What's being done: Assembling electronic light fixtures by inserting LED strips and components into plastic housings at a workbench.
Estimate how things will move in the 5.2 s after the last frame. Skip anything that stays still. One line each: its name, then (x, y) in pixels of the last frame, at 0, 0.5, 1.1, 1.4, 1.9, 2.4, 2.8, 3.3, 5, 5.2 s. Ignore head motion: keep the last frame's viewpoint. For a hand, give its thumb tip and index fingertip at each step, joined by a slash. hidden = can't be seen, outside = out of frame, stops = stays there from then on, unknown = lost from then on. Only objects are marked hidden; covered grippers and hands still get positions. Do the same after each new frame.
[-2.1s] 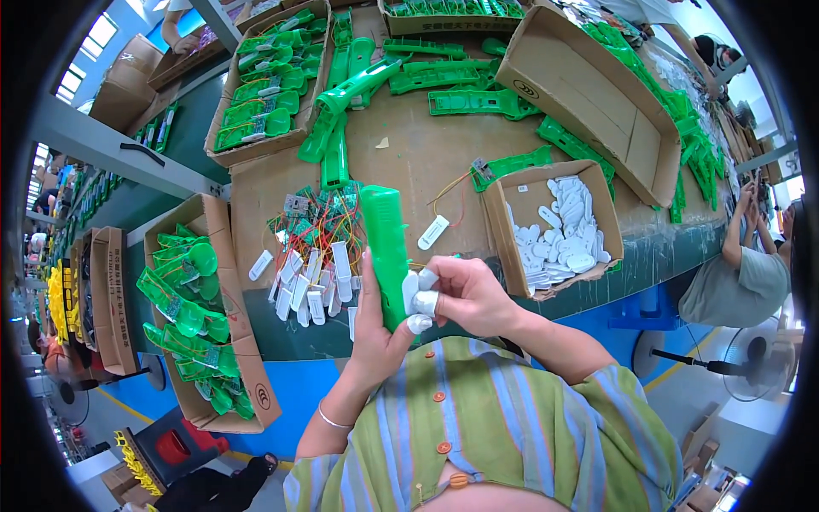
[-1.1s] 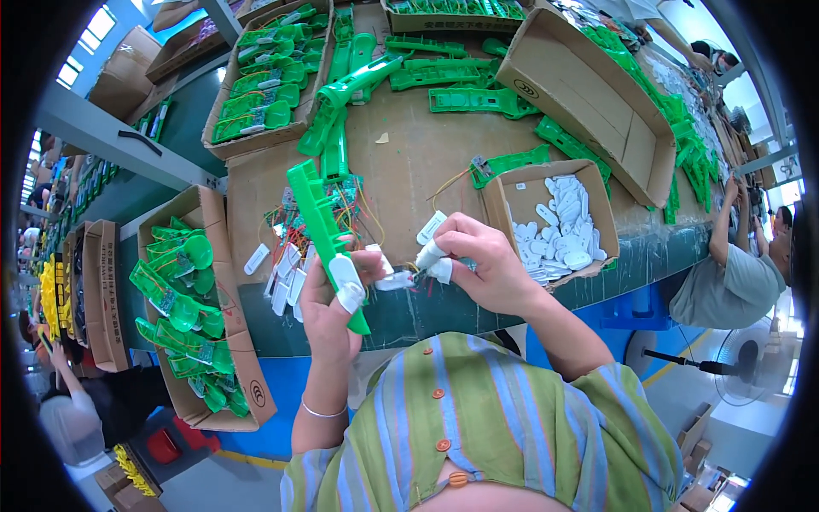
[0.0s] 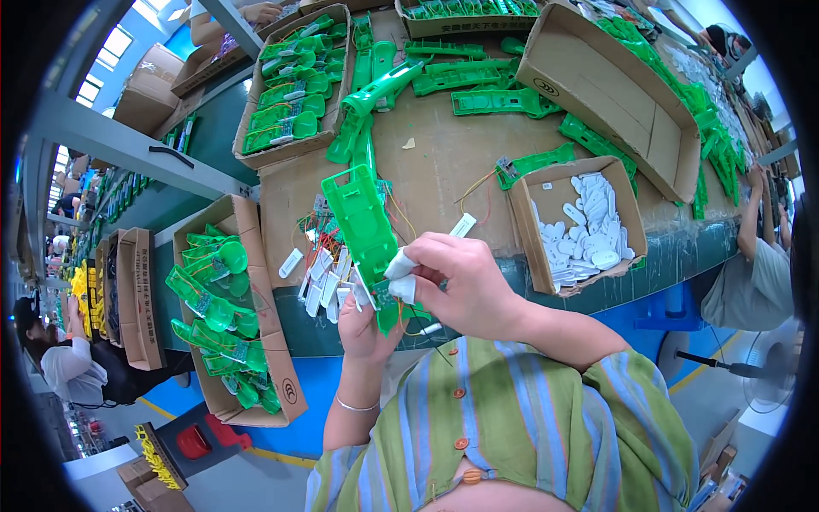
green plastic housing: (369, 243) (373, 237) (391, 232) (374, 238) (366, 233) (368, 218) (356, 225) (374, 241) (402, 290) (353, 282)
white oval plastic cover: (366, 288) (368, 280) (386, 273) (368, 284) (357, 278) (369, 262) (353, 279) (388, 300) hidden hidden
wired circuit board with LED strip: (388, 293) (387, 287) (405, 281) (391, 286) (392, 275) (378, 264) (379, 273) (410, 286) (404, 327) hidden
left hand: (358, 293)/(376, 250) (364, 288)/(380, 253) (390, 286)/(391, 251) (401, 287)/(395, 258) (395, 279)/(393, 243) (358, 271)/(345, 214) (393, 282)/(375, 235) (433, 292)/(404, 254) (419, 339)/(404, 283) (354, 312)/(339, 274)
right hand: (404, 283)/(403, 267) (417, 292)/(407, 277) (432, 301)/(426, 284) (433, 295)/(425, 278) (435, 317)/(405, 272) (476, 243)/(469, 234) (470, 241)/(482, 222) (424, 310)/(436, 280) (439, 252)/(428, 230) (487, 214)/(478, 180)

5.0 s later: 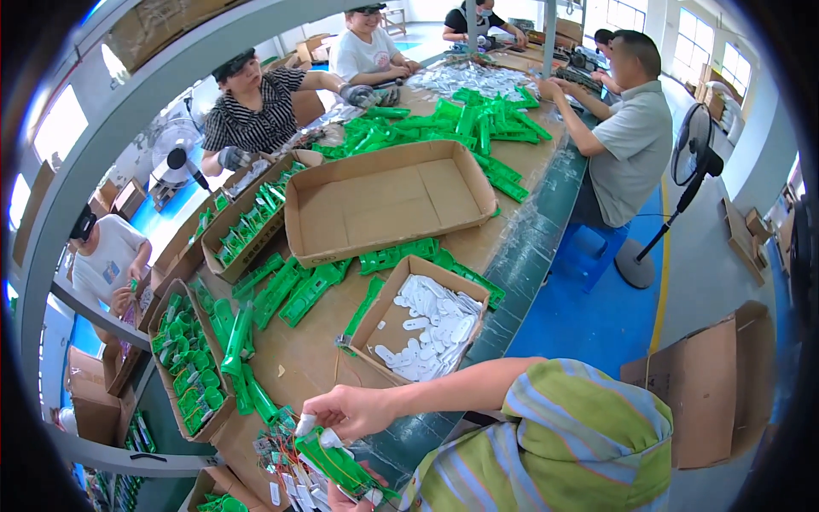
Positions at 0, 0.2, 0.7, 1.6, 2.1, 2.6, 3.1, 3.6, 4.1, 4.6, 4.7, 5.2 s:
green plastic housing: (342, 468) (309, 482) outside outside hidden hidden hidden hidden hidden hidden hidden hidden
large empty cardboard tray: (388, 201) (388, 201) (383, 179) (267, 181) (240, 478) hidden outside outside stops
green plastic housing: (311, 292) (311, 292) (311, 292) (311, 292) (311, 292) (311, 292) (311, 292) (316, 304) (285, 456) (305, 424) (304, 424) (297, 438)
white oval plastic cover: hidden hidden hidden hidden hidden hidden hidden hidden hidden (359, 384) (330, 409) (338, 446)
left hand: (372, 491)/(342, 462) (320, 500)/(298, 483) outside outside outside unknown
right hand: (321, 442)/(305, 434) (340, 393)/(316, 379) (438, 196)/(427, 191) (321, 190)/(307, 188) (300, 465)/(290, 467) (334, 391)/(313, 394) (416, 278)/(407, 272) (333, 298)/(317, 282) (378, 359)/(366, 352) (368, 376)/(354, 363) (344, 408)/(338, 396) (342, 446)/(341, 443)

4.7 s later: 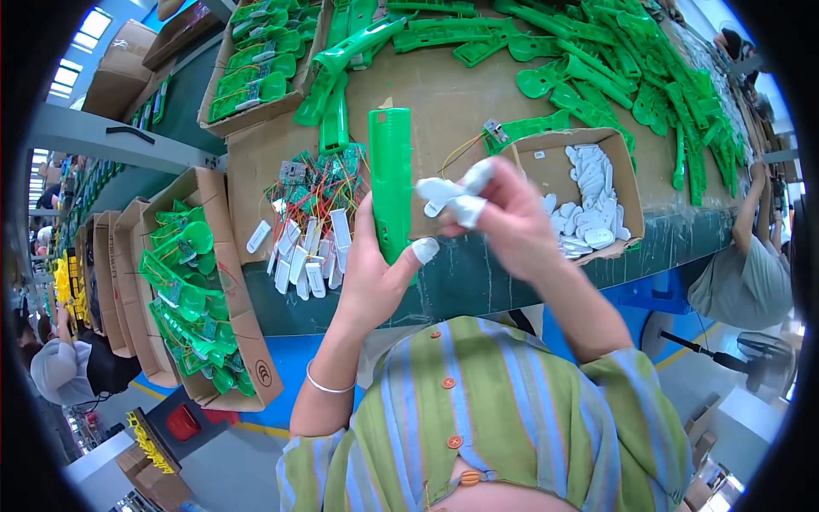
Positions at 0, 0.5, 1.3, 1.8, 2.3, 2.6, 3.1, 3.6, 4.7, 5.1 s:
green plastic housing: (392, 186) (368, 198) (217, 222) (274, 193) (262, 228) (272, 202) (314, 209) (312, 210) (315, 201) (338, 208)
white oval plastic cover: (442, 192) (404, 241) (269, 246) (328, 201) (317, 248) (282, 233) (314, 252) (312, 246) (327, 257) (344, 274)
wired circuit board with LED strip: (495, 132) (495, 132) (430, 163) (384, 181) (402, 257) (371, 252) (335, 262) (332, 255) (354, 252) (371, 260)
left hand: (423, 243)/(381, 188) (418, 258)/(362, 199) (283, 248)/(258, 200) (334, 215)/(323, 177) (329, 265)/(307, 213) (274, 240)/(314, 203) (303, 277)/(320, 215) (306, 265)/(325, 217) (361, 264)/(356, 217) (374, 269)/(366, 236)
right hand: (462, 206)/(465, 186) (410, 246)/(410, 241) (441, 150)/(436, 134) (400, 187)/(395, 166) (412, 244)/(405, 227) (386, 263)/(375, 242) (362, 253)/(357, 241) (369, 264)/(360, 251) (402, 269)/(393, 247) (403, 272)/(395, 238)

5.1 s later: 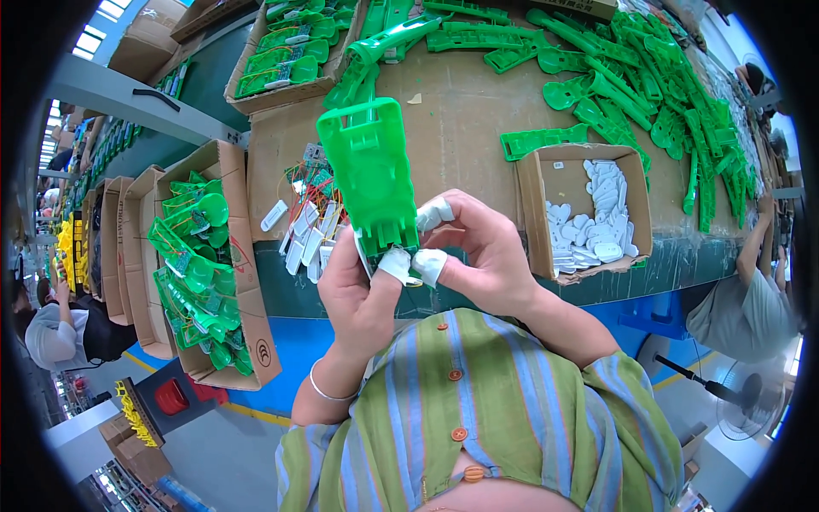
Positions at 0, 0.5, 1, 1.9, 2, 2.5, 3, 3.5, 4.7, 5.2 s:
green plastic housing: (374, 186) (389, 186) (364, 175) (349, 195) (355, 197) (359, 197) (293, 156) (342, 197) (370, 205) (409, 251)
white oval plastic cover: (363, 256) (369, 252) (357, 226) (341, 244) (342, 242) (344, 235) (308, 208) (320, 232) (366, 268) hidden
wired circuit board with LED strip: (390, 246) (396, 243) (378, 234) (358, 248) (359, 246) (360, 242) (324, 221) (347, 243) (387, 266) (401, 299)
left hand: (394, 254)/(389, 221) (402, 250)/(398, 218) (346, 225)/(361, 188) (323, 255)/(348, 207) (321, 256)/(354, 208) (320, 250)/(365, 211) (304, 210)/(282, 166) (337, 246)/(360, 198) (400, 272)/(378, 219) (411, 320)/(406, 232)
right hand: (421, 260)/(416, 226) (421, 256)/(420, 230) (421, 249)/(414, 230) (393, 277)/(388, 256) (397, 281)/(390, 260) (395, 280)/(382, 254) (414, 306)/(402, 306) (483, 162)/(483, 144) (431, 261)/(411, 233) (434, 190)/(425, 150)

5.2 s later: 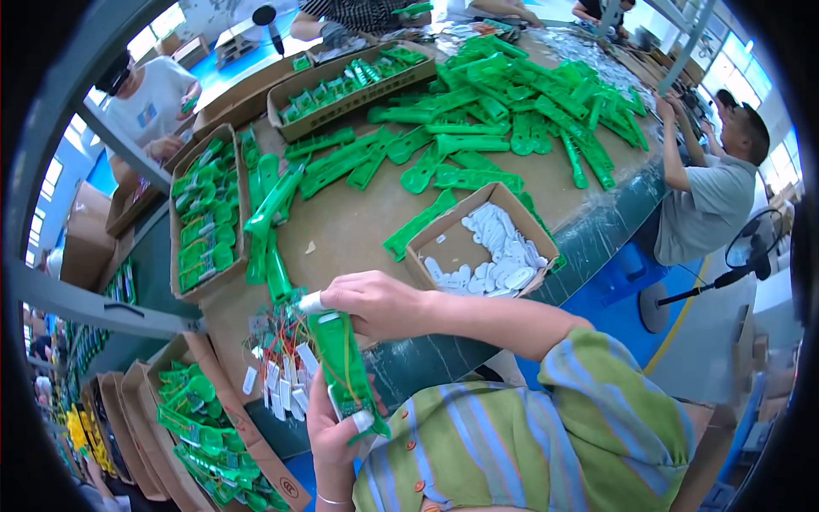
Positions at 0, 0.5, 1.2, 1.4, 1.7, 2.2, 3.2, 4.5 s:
green plastic housing: (343, 371) (331, 376) (203, 483) (198, 449) hidden hidden hidden hidden
green plastic housing with round end: hidden hidden hidden (544, 156) (344, 316) (290, 357) (299, 364) (138, 422)
white oval plastic cover: hidden hidden hidden hidden hidden hidden (462, 256) (396, 345)
left hand: (366, 418)/(338, 359) (359, 412)/(337, 375) (200, 483)/(187, 484) (195, 448)/(185, 456) (229, 429)/(198, 417) (333, 380)/(320, 361) (345, 384)/(311, 359) (157, 426)/(147, 417)
right hand: (337, 323)/(312, 302) (338, 350)/(315, 324) (542, 190)/(543, 179) (537, 133)/(544, 107) (392, 297)/(369, 271) (461, 267)/(455, 262) (474, 267)/(466, 256) (399, 353)/(386, 345)

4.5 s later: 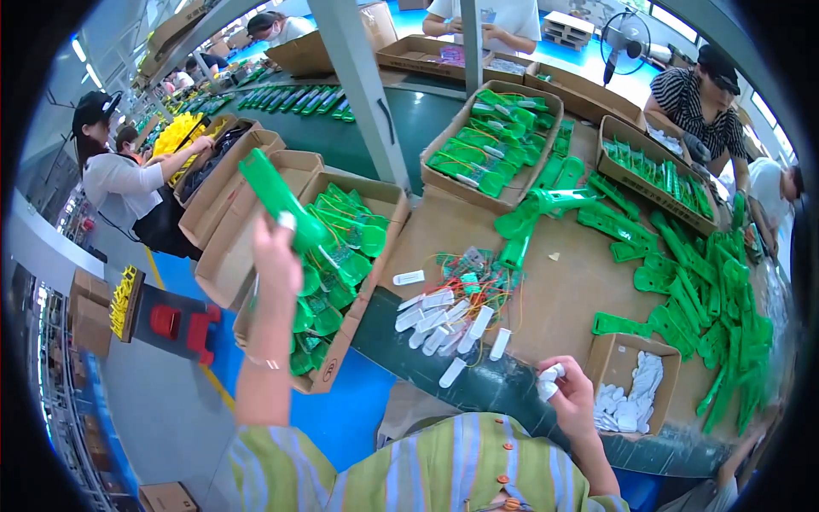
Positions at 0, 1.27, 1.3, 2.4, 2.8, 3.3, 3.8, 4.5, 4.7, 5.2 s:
white oval plastic cover: (548, 378) (547, 395) (553, 393) (496, 365) (508, 362) (467, 375) (449, 300) (468, 331) (474, 313) (509, 363)
green plastic housing: (563, 200) (550, 191) (551, 191) (501, 334) (505, 332) (468, 344) (444, 279) (465, 295) (475, 268) (492, 310)
wired circuit board with LED strip: hidden hidden hidden hidden hidden hidden (496, 284) (584, 284) (583, 305) (530, 319)
left hand: (289, 219)/(285, 202) (527, 208)/(522, 184) (531, 211)/(526, 184) (497, 386)/(485, 319) (501, 388)/(485, 317) (471, 386)/(462, 338) (448, 311)/(443, 284) (471, 337)/(468, 291) (490, 324)/(494, 272) (514, 364)/(498, 305)
right hand: (542, 384)/(542, 370) (551, 399)/(557, 394) (556, 400)/(560, 394) (500, 368)/(514, 349) (509, 366)/(521, 350) (479, 370)/(481, 363) (501, 295)/(515, 271) (593, 295)/(594, 285) (604, 306)/(610, 292) (551, 321)/(553, 306)

